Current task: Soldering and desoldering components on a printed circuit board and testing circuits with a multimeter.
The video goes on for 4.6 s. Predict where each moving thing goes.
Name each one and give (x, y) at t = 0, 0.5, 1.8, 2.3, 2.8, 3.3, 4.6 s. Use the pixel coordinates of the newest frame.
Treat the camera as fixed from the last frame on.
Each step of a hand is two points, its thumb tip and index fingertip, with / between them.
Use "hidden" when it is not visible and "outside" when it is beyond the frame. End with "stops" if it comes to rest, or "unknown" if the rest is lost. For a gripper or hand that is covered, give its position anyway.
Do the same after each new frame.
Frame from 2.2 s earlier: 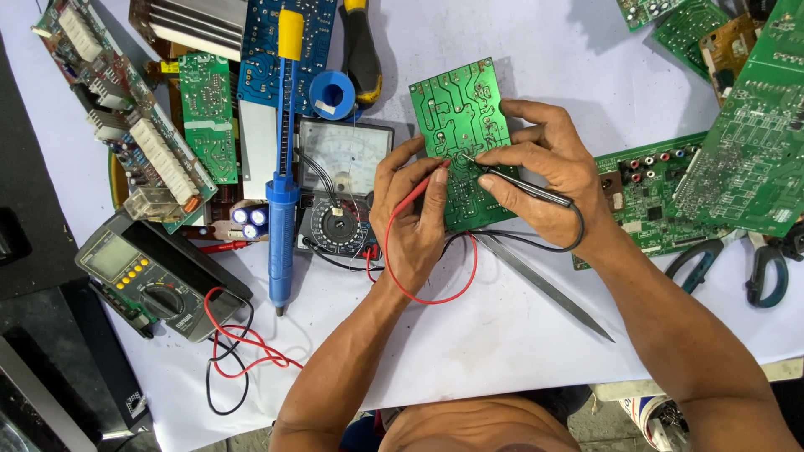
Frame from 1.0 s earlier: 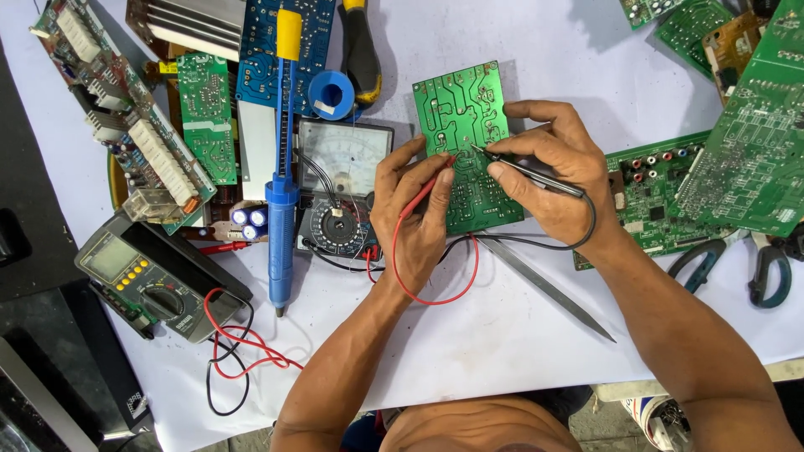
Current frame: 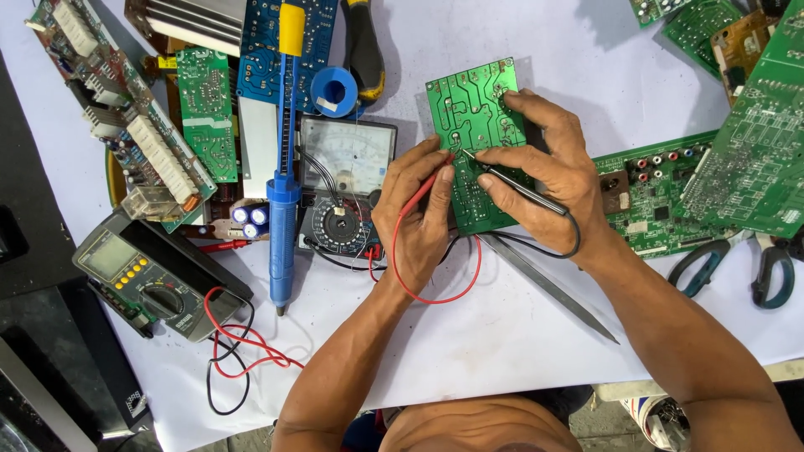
black multimeter test probe: (523, 190) (520, 195) (525, 194) (530, 195) (538, 196) stops
left hand: (449, 170)/(447, 155) (445, 173)/(445, 159) (439, 172)/(446, 171) (436, 172)/(443, 173) (439, 174)/(445, 174) (444, 174)/(450, 174) (441, 177)/(446, 169)
right hand: (485, 173)/(483, 155) (484, 183)/(479, 167) (489, 186)/(482, 172) (490, 191)/(482, 177) (499, 197)/(491, 184) (498, 190)/(491, 177) (495, 189)/(488, 170)

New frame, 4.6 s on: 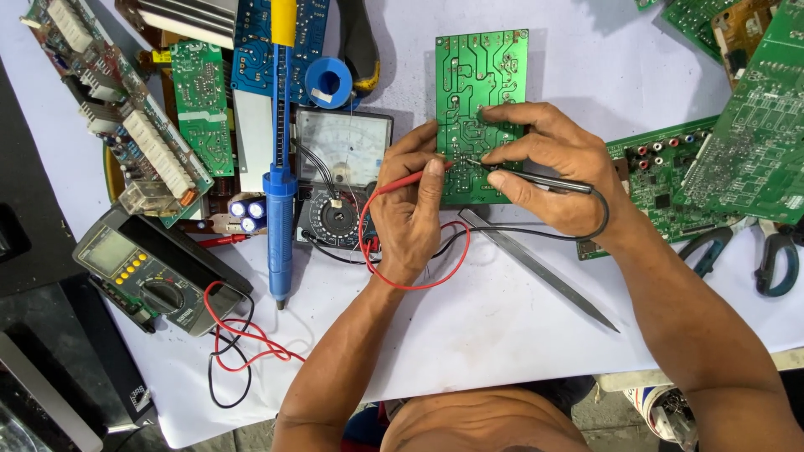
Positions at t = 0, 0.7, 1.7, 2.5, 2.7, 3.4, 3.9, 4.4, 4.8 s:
right hand: (492, 178)/(485, 159) (492, 187)/(484, 168) (500, 177)/(494, 161) (505, 175)/(499, 157) (501, 173)/(492, 152) (504, 173)/(494, 151) (506, 177)/(497, 159) stops

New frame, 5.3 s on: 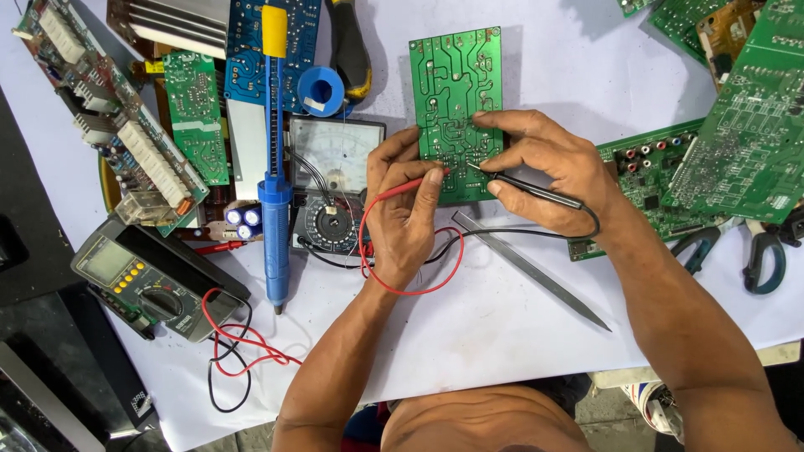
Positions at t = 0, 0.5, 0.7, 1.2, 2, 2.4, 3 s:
red multimeter test probe: (410, 185) (409, 183) (414, 184) (414, 184) (432, 183) (431, 183) (438, 180)
black multimeter test probe: (530, 188) (533, 184) (530, 188) (522, 190) (539, 185) (540, 180) (550, 173)
left hand: (435, 174)/(442, 167) (432, 170)/(440, 162) (437, 171)/(443, 162) (437, 170)/(443, 159) (457, 172)/(460, 158) (456, 171)/(457, 156) (462, 169)/(461, 153)
right hand: (494, 185)/(486, 166) (495, 181)/(486, 160) (493, 183)/(484, 163) (489, 186)/(480, 164) (502, 179)/(496, 164) (503, 174)/(496, 159) (507, 166)/(505, 152)

